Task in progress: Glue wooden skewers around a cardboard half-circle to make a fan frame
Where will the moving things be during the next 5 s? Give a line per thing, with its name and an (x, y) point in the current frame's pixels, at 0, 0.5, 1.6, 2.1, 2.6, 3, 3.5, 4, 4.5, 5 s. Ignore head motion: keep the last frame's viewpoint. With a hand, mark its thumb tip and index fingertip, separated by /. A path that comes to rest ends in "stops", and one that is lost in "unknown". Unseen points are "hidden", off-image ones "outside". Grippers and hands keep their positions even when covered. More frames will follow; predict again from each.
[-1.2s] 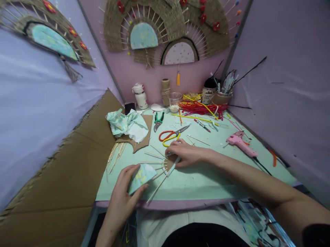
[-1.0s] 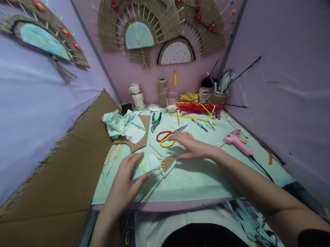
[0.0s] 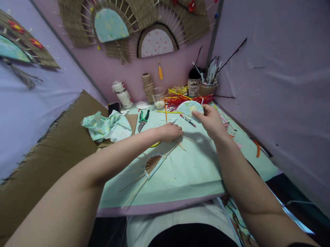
pastel patterned half-circle: (190, 108) (188, 111) (170, 136) (167, 141) stops
bunch of wooden skewers: (184, 140) (183, 132) (152, 132) (149, 135) (149, 135) (148, 135) (143, 126) (157, 164) (160, 167) (184, 181)
single wooden skewer: hidden hidden hidden hidden hidden hidden hidden (159, 157) (163, 156) (162, 141)
left hand: (175, 137)/(179, 137) (173, 132)/(175, 134) (144, 139)/(146, 136) (142, 143)/(143, 139) (141, 142)/(143, 139) (141, 142)/(142, 139) (149, 128)/(151, 136) (167, 162)/(171, 165) (169, 163)/(173, 163) (178, 181)/(186, 177)
right hand: (192, 112)/(194, 110) (190, 114)/(192, 112) (173, 134)/(173, 132) (170, 137)/(171, 135) (169, 138)/(170, 135) (169, 138)/(169, 136) (169, 127)/(169, 128) (162, 145)/(161, 146) (159, 144)/(163, 144) (160, 136)/(161, 134)

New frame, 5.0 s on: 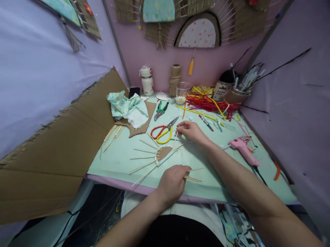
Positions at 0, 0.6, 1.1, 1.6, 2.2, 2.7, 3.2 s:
single wooden skewer: (177, 134) (173, 142) (170, 148) hidden hidden hidden (173, 134)
right hand: (175, 128)/(177, 127) (180, 130)/(177, 128) (171, 144)/(169, 146) (175, 139)/(174, 143) (176, 139)/(174, 144) (176, 138)/(172, 141) (196, 114)/(192, 115)

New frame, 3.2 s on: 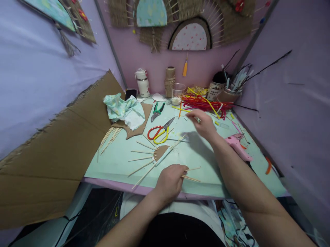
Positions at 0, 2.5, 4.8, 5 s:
left hand: (182, 172)/(188, 172) (176, 172)/(178, 174) (180, 168)/(180, 172) (179, 164)/(181, 162)
right hand: (191, 115)/(187, 116) (204, 117)/(201, 116) (182, 127)/(184, 129) (168, 131)/(167, 132)

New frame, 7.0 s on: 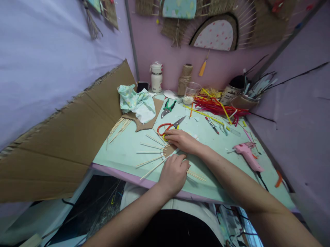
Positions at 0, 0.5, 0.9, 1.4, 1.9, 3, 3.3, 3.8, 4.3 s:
right hand: (168, 140)/(163, 140) (168, 140)/(163, 139) (167, 141)/(163, 139) (167, 141)/(162, 137) (167, 141)/(162, 139) (168, 144)/(163, 139) (169, 142)/(163, 139) (172, 136)/(165, 134) (185, 136)/(186, 142)

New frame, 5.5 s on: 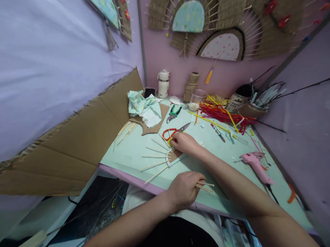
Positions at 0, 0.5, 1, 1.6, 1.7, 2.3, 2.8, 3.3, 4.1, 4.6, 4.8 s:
bunch of wooden skewers: (204, 186) (204, 186) (205, 187) (205, 187) (205, 187) (205, 187) (205, 187) (206, 187) (206, 187) (184, 165) (182, 163)
left hand: (200, 182)/(206, 182) (200, 183)/(206, 182) (202, 182)/(206, 183) (201, 183)/(206, 183) (201, 183)/(206, 183) (202, 183)/(206, 183) (202, 183)/(206, 183) (201, 183)/(206, 183) (202, 183)/(207, 184) (192, 164)/(198, 170) (190, 162)/(197, 169)
right hand: (173, 140)/(175, 145) (173, 141)/(174, 145) (172, 139)/(174, 145) (172, 140)/(175, 145) (172, 140)/(175, 145) (173, 140)/(175, 146) (173, 140)/(175, 146) (173, 140)/(174, 145) (172, 137)/(174, 145) (186, 162)/(182, 162) (183, 159)/(184, 160)

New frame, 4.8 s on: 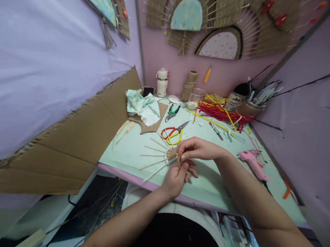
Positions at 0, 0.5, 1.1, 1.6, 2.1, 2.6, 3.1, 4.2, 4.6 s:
bunch of wooden skewers: (180, 161) (193, 178) (194, 179) (195, 180) (195, 180) (195, 180) (182, 164) (190, 177) (193, 178)
single wooden skewer: (178, 159) (176, 138) stops
single wooden skewer: hidden hidden hidden hidden hidden hidden (181, 161) (179, 137) (179, 141)
left hand: (188, 160)/(195, 166) (197, 174)/(202, 176) (197, 176)/(202, 177) (199, 177)/(203, 178) (198, 177)/(203, 178) (198, 177)/(203, 178) (191, 164)/(197, 170) (197, 174)/(202, 175) (197, 175)/(202, 176)
right hand: (181, 156)/(182, 158) (171, 129)/(174, 131) (171, 134)/(172, 136) (175, 134)/(178, 138) (176, 138)/(178, 143) (175, 135)/(179, 141) (183, 166)/(183, 168) (179, 135)/(181, 137) (179, 137)/(181, 140)

